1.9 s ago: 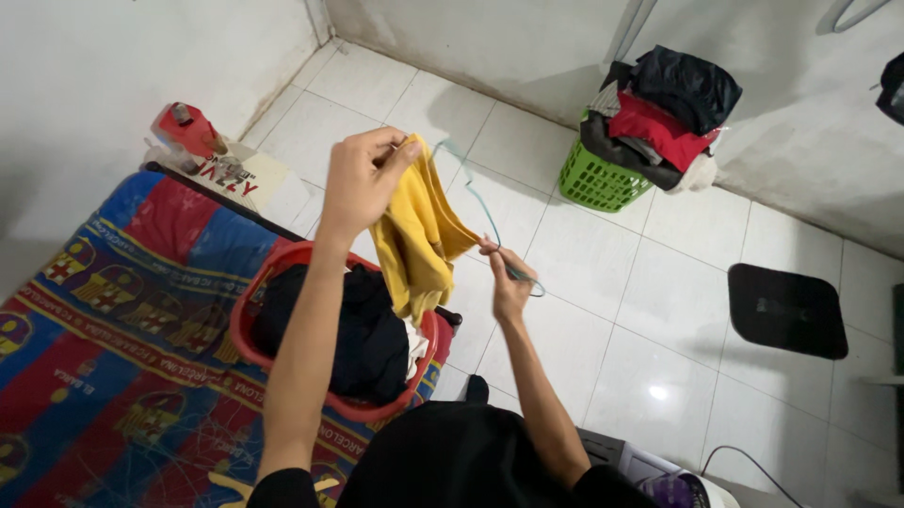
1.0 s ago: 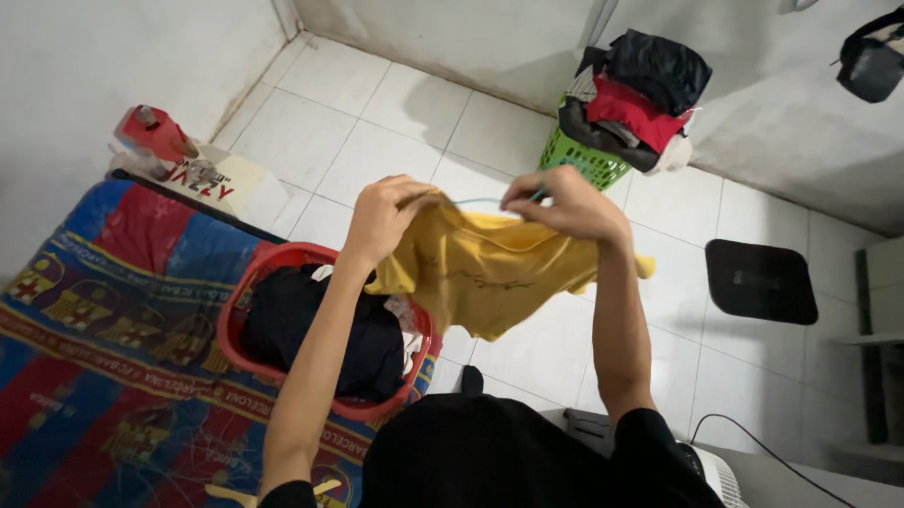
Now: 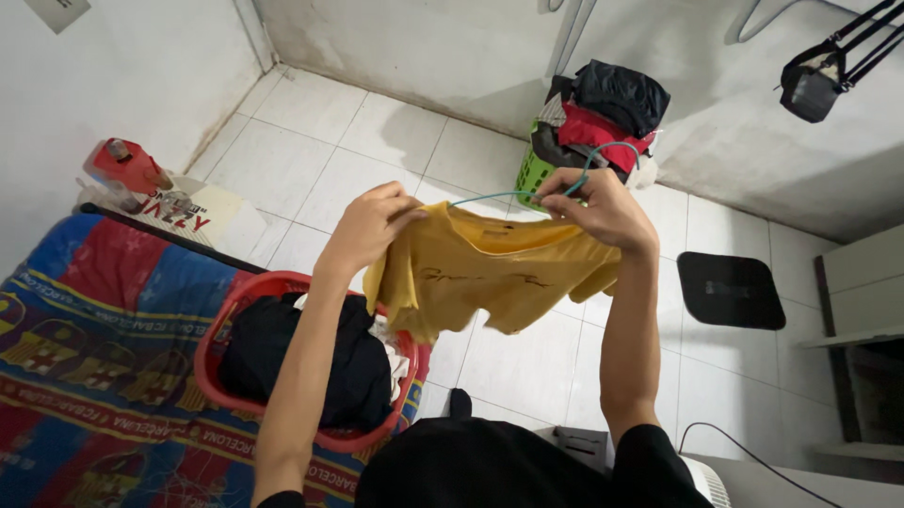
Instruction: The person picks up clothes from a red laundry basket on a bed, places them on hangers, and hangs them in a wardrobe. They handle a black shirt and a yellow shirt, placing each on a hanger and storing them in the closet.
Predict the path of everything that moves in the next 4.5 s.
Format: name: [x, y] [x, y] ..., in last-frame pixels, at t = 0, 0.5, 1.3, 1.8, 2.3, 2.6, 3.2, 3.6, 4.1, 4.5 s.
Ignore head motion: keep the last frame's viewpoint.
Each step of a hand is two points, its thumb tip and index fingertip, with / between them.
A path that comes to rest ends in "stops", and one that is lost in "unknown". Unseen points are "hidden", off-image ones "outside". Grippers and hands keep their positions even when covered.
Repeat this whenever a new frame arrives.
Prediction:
yellow T-shirt: [487, 271] [503, 268] [480, 261] [519, 271] [490, 260] [475, 261] [486, 266] [565, 270] [694, 241] [772, 215]
teal wire hanger: [554, 190] [595, 175] [544, 181] [541, 195] [520, 177] [506, 188] [548, 194] [651, 197] [796, 196] [890, 190]
left hand: [424, 214]/[422, 209] [403, 220]/[403, 210] [374, 201]/[380, 181] [448, 214]/[453, 210] [427, 198]/[433, 197] [412, 204]/[417, 204] [417, 200]/[418, 181] [532, 181]/[535, 175] [669, 170]/[683, 147] [730, 146]/[740, 141]
right hand: [543, 201]/[539, 199] [595, 181]/[592, 180] [537, 188]/[534, 186] [550, 200]/[544, 190] [590, 208]/[588, 199] [580, 198]/[577, 190] [562, 204]/[557, 205] [661, 208]/[653, 211] [814, 207]/[805, 206] [894, 198]/[888, 195]

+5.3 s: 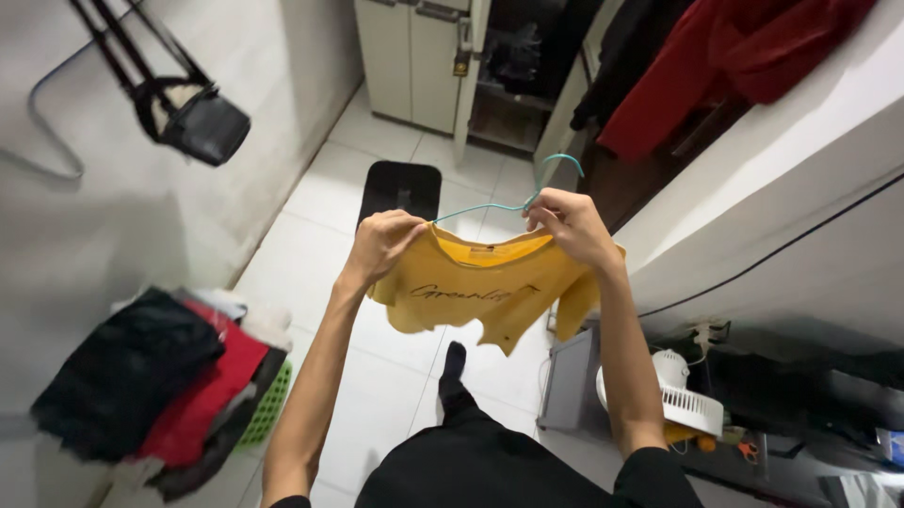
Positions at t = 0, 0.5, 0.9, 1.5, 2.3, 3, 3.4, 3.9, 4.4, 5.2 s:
yellow T-shirt: [480, 289] [521, 172] [540, 94] outside outside outside outside outside outside outside
teal wire hanger: [525, 206] [565, 80] [578, 18] outside outside outside outside hidden hidden hidden
left hand: [424, 228]/[425, 223] [461, 107]/[465, 100] [493, 75]/[497, 72] outside outside outside outside outside outside outside
right hand: [534, 213]/[529, 216] [576, 92]/[571, 97] [581, 31]/[575, 33] outside outside outside outside outside outside outside

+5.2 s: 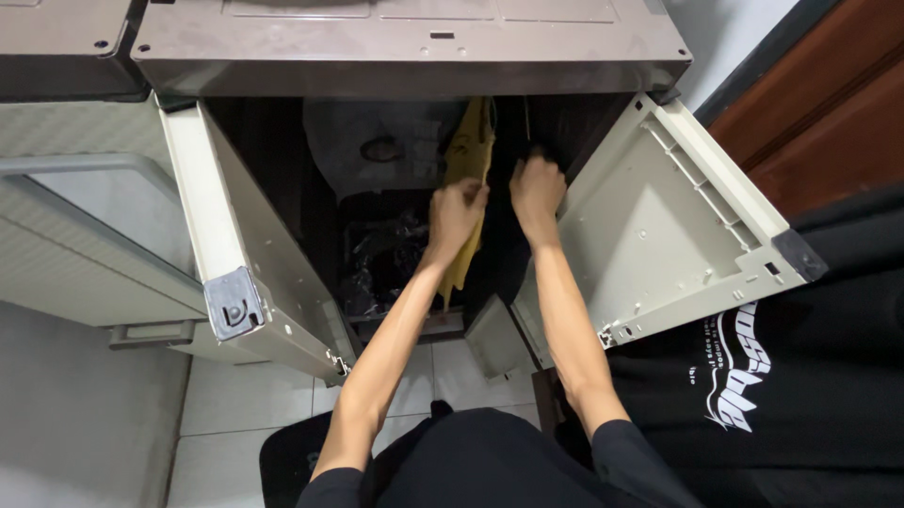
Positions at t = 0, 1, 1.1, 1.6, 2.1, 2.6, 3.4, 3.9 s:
yellow T-shirt: [468, 167] [462, 200] [462, 200] [462, 200] [462, 200] [462, 200] hidden hidden
left hand: [488, 185]/[483, 182] [465, 216]/[463, 203] [459, 219]/[459, 205] [484, 256]/[495, 237] [546, 500]/[544, 487] outside outside outside
right hand: [523, 157]/[531, 156] [495, 192]/[514, 187] [505, 201]/[522, 193] [529, 255]/[541, 243] outside outside outside outside

